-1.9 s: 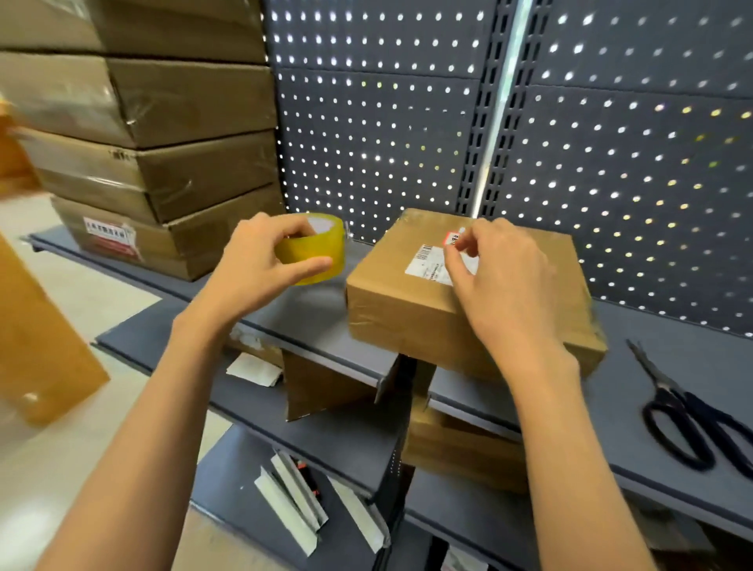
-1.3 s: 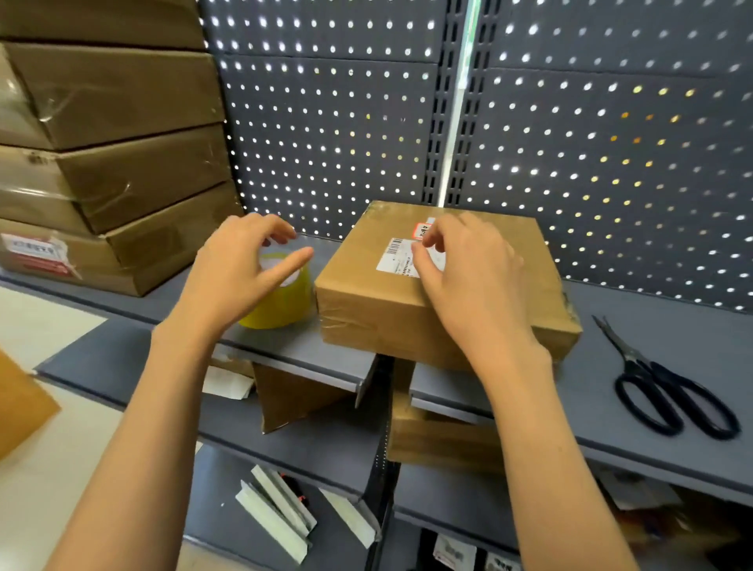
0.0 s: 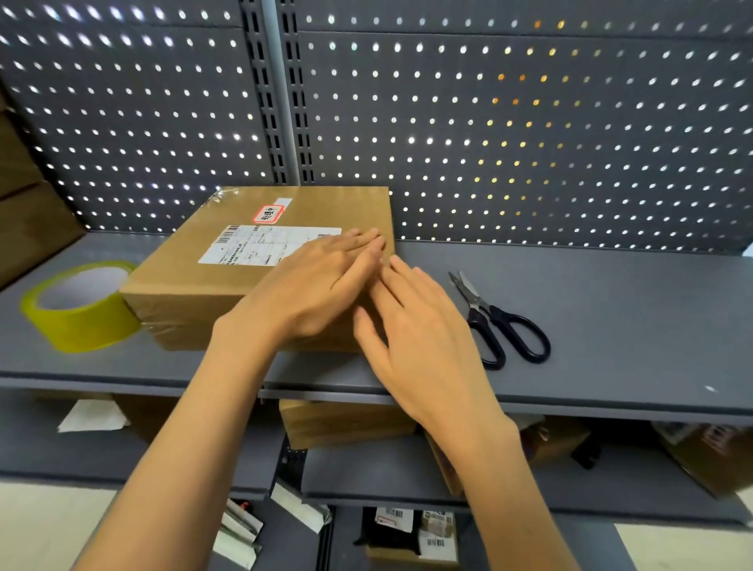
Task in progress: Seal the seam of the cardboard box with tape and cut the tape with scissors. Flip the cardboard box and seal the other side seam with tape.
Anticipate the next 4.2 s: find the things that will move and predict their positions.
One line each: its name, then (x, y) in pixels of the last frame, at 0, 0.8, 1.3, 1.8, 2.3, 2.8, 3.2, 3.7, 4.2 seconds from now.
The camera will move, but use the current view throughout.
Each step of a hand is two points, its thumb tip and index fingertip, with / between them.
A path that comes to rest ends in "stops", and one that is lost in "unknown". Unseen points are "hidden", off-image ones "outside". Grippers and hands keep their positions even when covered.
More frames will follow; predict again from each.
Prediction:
cardboard box with shipping label and red-bordered sticker: (266, 261) (266, 261) (266, 261) (272, 261) (287, 159) (286, 152) (283, 159) (266, 111) (312, 184)
left hand: (379, 249)/(390, 230) (390, 273)/(389, 236) (316, 252)/(297, 222) (180, 251)/(144, 237) (154, 204)/(138, 178) (127, 194)/(117, 165) (129, 195)/(168, 188) (149, 187)/(166, 188) (76, 199)/(34, 213)
right hand: (361, 304)/(368, 271) (387, 285)/(399, 261) (382, 254)/(412, 246) (382, 255)/(396, 244) (445, 234)/(450, 185) (448, 237)/(450, 184) (452, 236)/(449, 177) (328, 243)/(425, 175) (396, 241)/(432, 189)

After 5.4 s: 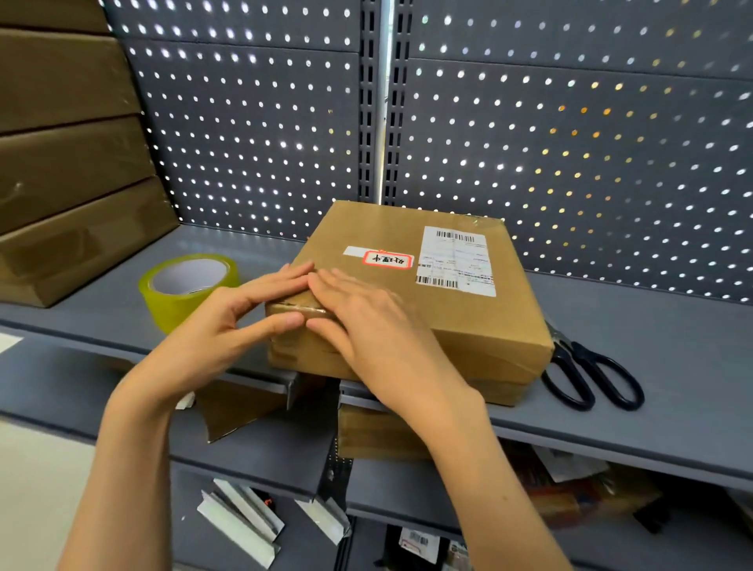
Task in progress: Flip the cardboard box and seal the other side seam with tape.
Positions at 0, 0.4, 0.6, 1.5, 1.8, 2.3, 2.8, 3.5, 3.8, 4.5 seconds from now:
yellow roll of packing tape: (191, 292) (191, 292) (191, 292) (180, 285) (145, 265) (103, 299) (94, 313) (69, 279) (83, 309) (196, 432)
left hand: (307, 321)/(324, 269) (309, 315)/(322, 275) (305, 317)/(322, 274) (230, 280)/(211, 280) (183, 261)/(178, 275) (141, 310)/(144, 299) (136, 337)/(127, 329) (168, 309)/(146, 309) (177, 319)/(152, 322) (257, 382)/(272, 369)
right hand: (304, 308)/(299, 254) (308, 335)/(311, 307) (309, 335)/(312, 307) (226, 268)/(225, 267) (191, 235)/(203, 194) (150, 248)/(157, 220) (203, 272)/(179, 254) (200, 256)/(186, 259) (136, 274)/(166, 280) (266, 245)/(288, 258)

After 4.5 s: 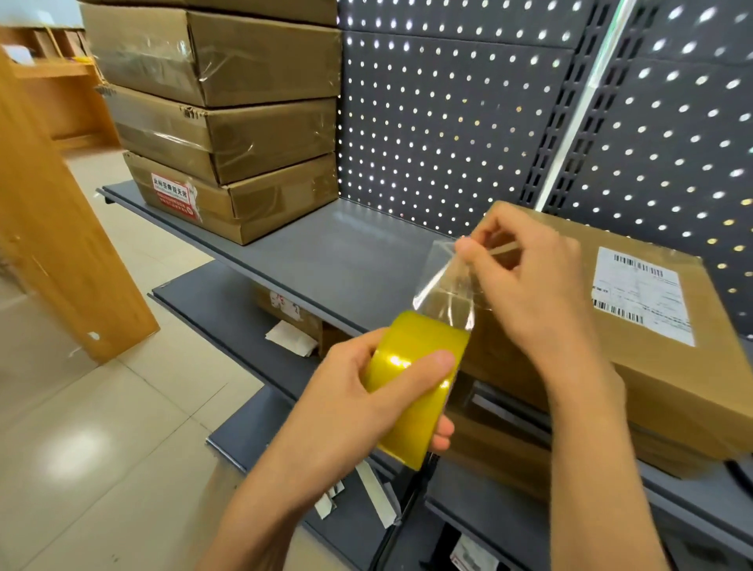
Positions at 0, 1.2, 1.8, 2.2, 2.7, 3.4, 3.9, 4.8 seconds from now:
yellow roll of packing tape: (413, 386) (428, 375) (429, 420) (443, 438) (438, 437) (441, 443) (437, 445) (426, 442)
black-handled scissors: (740, 477) (740, 477) (740, 477) (740, 477) (740, 477) outside (652, 482) (544, 428)
left hand: (452, 359)/(448, 351) (472, 351)/(463, 354) (468, 375)/(456, 392) (483, 383)/(475, 408) (487, 383)/(486, 400) (482, 384)/(483, 399) (479, 386)/(480, 402) (468, 390)/(470, 405)
right hand: (454, 233)/(471, 250) (442, 270)/(435, 242) (439, 282)/(439, 246) (452, 279)/(458, 231) outside outside (585, 506)/(657, 461) (512, 441)/(551, 431)

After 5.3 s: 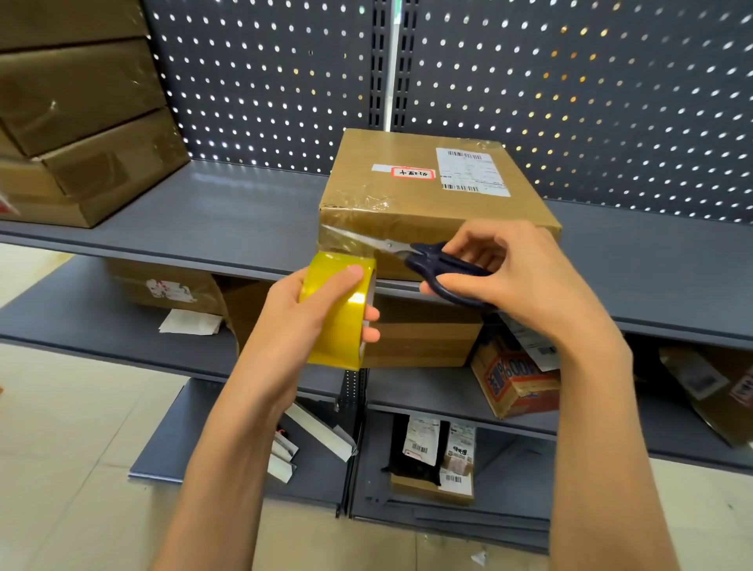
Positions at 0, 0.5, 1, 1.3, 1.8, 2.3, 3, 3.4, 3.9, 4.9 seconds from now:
yellow roll of packing tape: (338, 310) (403, 324) (419, 324) (417, 323) (386, 322) (370, 321) (358, 302) (341, 267) (343, 271) (351, 329)
black-handled scissors: (426, 259) (605, 214) (565, 277) stops
left hand: (360, 262)/(368, 276) (433, 282)/(438, 293) (450, 285)/(453, 293) (446, 285)/(451, 294) (417, 293)/(412, 288) (405, 307)/(399, 291) (383, 246)/(393, 277) (367, 237)/(374, 244) (366, 232)/(376, 244) (379, 281)/(379, 300)
right hand: (420, 283)/(435, 267) (604, 230)/(615, 226) (589, 272)/(583, 271) (584, 224)/(570, 210) (403, 274)/(396, 271) (382, 267)/(375, 271) (370, 160)/(377, 174) (348, 161)/(356, 168) (356, 137)/(353, 162) (368, 157)/(362, 139)

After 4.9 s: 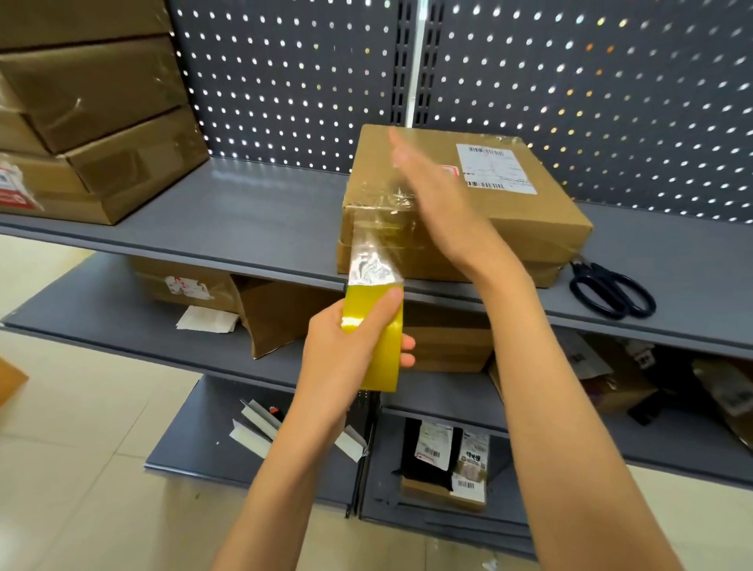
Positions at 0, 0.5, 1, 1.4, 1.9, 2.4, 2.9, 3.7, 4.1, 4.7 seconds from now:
yellow roll of packing tape: (372, 336) (374, 340) (372, 342) (372, 344) (374, 346) (374, 349) (370, 357) (445, 355) (461, 345) (430, 291)
black-handled scissors: (608, 288) (596, 281) (662, 225) (493, 246) (501, 307) (452, 280) (448, 296) (643, 251) (604, 279) (600, 280)
left hand: (402, 287)/(401, 306) (401, 295)/(403, 314) (397, 295)/(400, 307) (397, 294)/(400, 308) (399, 297)/(401, 311) (399, 299)/(401, 309) (396, 306)/(400, 320) (478, 317)/(474, 330) (495, 307)/(489, 324) (464, 273)/(458, 261)
right hand: (393, 156)/(386, 137) (593, 283)/(613, 276) (659, 241)/(669, 238) (470, 288)/(502, 251) (487, 343)/(499, 303) (444, 304)/(456, 280) (438, 317)/(453, 298) (653, 255)/(662, 251) (633, 274)/(631, 273) (623, 262)/(621, 256)

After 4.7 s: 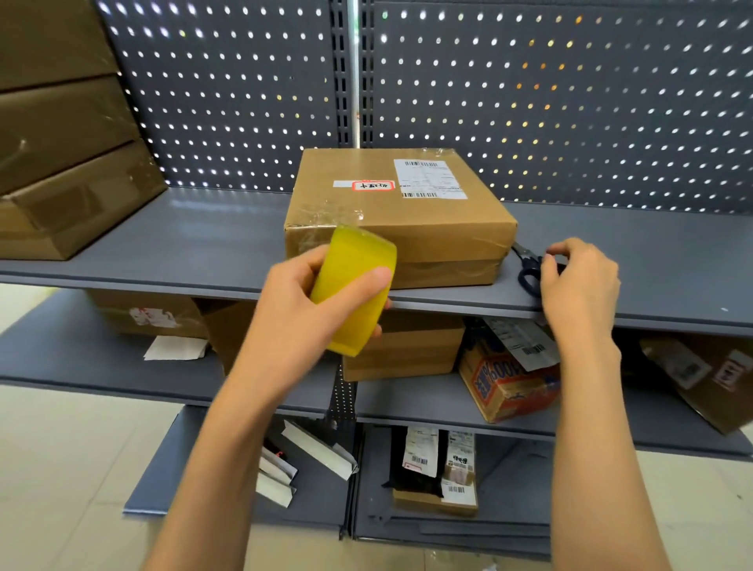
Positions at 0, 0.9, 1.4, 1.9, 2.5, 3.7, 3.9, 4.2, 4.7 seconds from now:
cardboard box with shipping label and red-bordered sticker: (397, 219) (397, 219) (397, 219) (397, 219) (397, 219) (387, 213) (394, 213) (402, 206) (501, 144)
yellow roll of packing tape: (352, 290) (220, 243) stops
black-handled scissors: (533, 271) (555, 278) stops
left hand: (385, 272)/(383, 262) (239, 268)/(229, 235) (309, 232)/(320, 205) (316, 230)/(319, 201) (327, 267)/(322, 205) (344, 235)/(316, 187) (325, 203)/(292, 193) (320, 210)/(308, 198) (400, 171)/(379, 155)
right hand: (552, 253)/(552, 248) (382, 204)/(374, 198) (337, 223)/(336, 197) (322, 221)/(338, 206) (338, 257)/(329, 197) (471, 203)/(497, 173) (488, 207)/(507, 211) (497, 211)/(498, 210) (620, 160)/(629, 149)

